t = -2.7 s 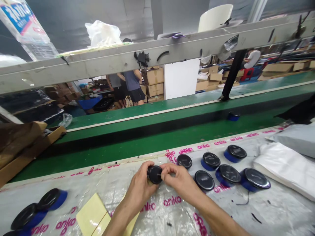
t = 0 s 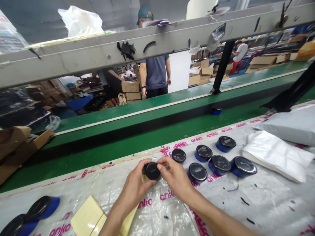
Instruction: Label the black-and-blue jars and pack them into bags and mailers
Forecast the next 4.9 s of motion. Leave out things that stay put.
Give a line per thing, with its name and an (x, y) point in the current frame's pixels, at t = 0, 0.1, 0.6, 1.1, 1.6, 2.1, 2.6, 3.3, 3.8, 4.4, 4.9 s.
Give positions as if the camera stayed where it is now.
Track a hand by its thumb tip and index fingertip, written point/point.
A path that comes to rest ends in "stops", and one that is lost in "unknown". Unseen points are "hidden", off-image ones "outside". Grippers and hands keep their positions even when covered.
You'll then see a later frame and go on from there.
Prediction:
black-and-blue jar: (152, 171) (153, 170) (151, 162) (159, 153) (162, 159) stops
black-and-blue jar: (216, 111) (216, 111) (216, 111) (212, 104) (192, 112) (147, 174) (134, 192) stops
yellow label backing sheet: (128, 221) (128, 221) (128, 221) (128, 221) (128, 221) (123, 206) (116, 216) (123, 222) (121, 227) (105, 218) (105, 218)
left hand: (154, 180)/(153, 162) (154, 179)/(153, 162) (152, 169)/(152, 156) (160, 158)/(158, 147) (151, 164)/(148, 148) (125, 190)/(125, 173) (118, 201)/(122, 183) (129, 198)/(132, 189) (128, 198)/(132, 192) (131, 190)/(133, 183) (140, 189)/(144, 194)
right hand: (158, 166)/(157, 164) (157, 169)/(156, 165) (179, 151)/(174, 149) (209, 104)/(212, 102) (188, 117)/(190, 105) (154, 180)/(144, 166) (135, 189)/(130, 175) (144, 195)/(136, 198) (145, 192)/(141, 199) (141, 188)/(144, 189) (145, 187)/(143, 180)

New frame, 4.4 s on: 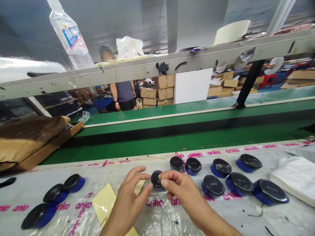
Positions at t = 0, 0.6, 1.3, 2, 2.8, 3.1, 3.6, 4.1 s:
black-and-blue jar: (157, 180) (157, 180) (157, 180) (157, 180) (167, 181) (172, 181) (170, 179) (175, 176)
left hand: (149, 183)/(150, 178) (158, 182)/(161, 188) (158, 184)/(162, 190) (155, 188)/(146, 161) (166, 191)/(160, 161) (166, 196)/(161, 162) (169, 188)/(158, 162) (168, 186)/(157, 162)
right hand: (161, 181)/(161, 184) (163, 182)/(160, 176) (162, 185)/(161, 182) (171, 174)/(169, 172) (173, 189)/(170, 177) (174, 196)/(173, 174) (177, 178)/(180, 182) (177, 182)/(175, 186)

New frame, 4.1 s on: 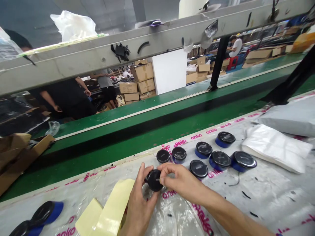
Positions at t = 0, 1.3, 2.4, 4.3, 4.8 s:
black-and-blue jar: (155, 180) (157, 181) (158, 181) outside hidden
left hand: (156, 185)/(141, 163) (157, 187)/(146, 165) (157, 188)/(147, 166) outside unknown
right hand: (164, 180)/(161, 185) (165, 183)/(161, 186) (165, 183)/(160, 185) (162, 181)/(160, 174) unknown

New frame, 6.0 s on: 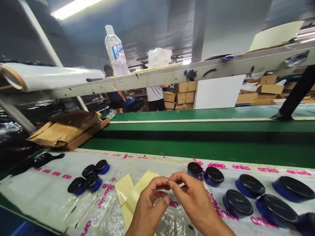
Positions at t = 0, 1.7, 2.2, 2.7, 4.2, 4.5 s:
right hand: (170, 181)/(168, 186) (196, 182)/(191, 179) outside outside outside outside

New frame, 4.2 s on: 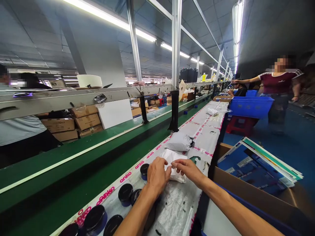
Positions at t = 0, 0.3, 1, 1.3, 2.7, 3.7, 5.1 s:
black-and-blue jar: (157, 192) (157, 192) (157, 192) (157, 192) (157, 192) (158, 183) (158, 186)
thin clear plastic bag: (173, 166) (173, 166) (162, 168) (157, 170) (159, 185) (158, 181) (158, 187)
left hand: (169, 166)/(168, 164) (173, 160)/(171, 165) (163, 167)/(160, 172) (150, 167)/(148, 175) (150, 200)/(150, 202) (153, 192)/(153, 193) (149, 178)/(149, 173)
right hand: (173, 163)/(172, 167) (171, 168)/(172, 168) (160, 171)/(162, 171) (161, 162)/(164, 164) (169, 191)/(166, 192) (167, 192)/(167, 196) (171, 174)/(173, 178)

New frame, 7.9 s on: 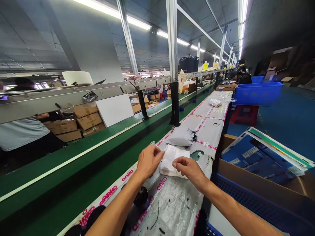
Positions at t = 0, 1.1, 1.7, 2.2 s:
thin clear plastic bag: (167, 159) (148, 154) (147, 160) (148, 162)
left hand: (165, 152)/(162, 154) (143, 165)/(140, 164) (140, 173)/(138, 174) (139, 175)/(137, 177)
right hand: (173, 164)/(173, 166) (156, 164)/(155, 168) (157, 171)/(155, 173) (157, 178)/(157, 179)

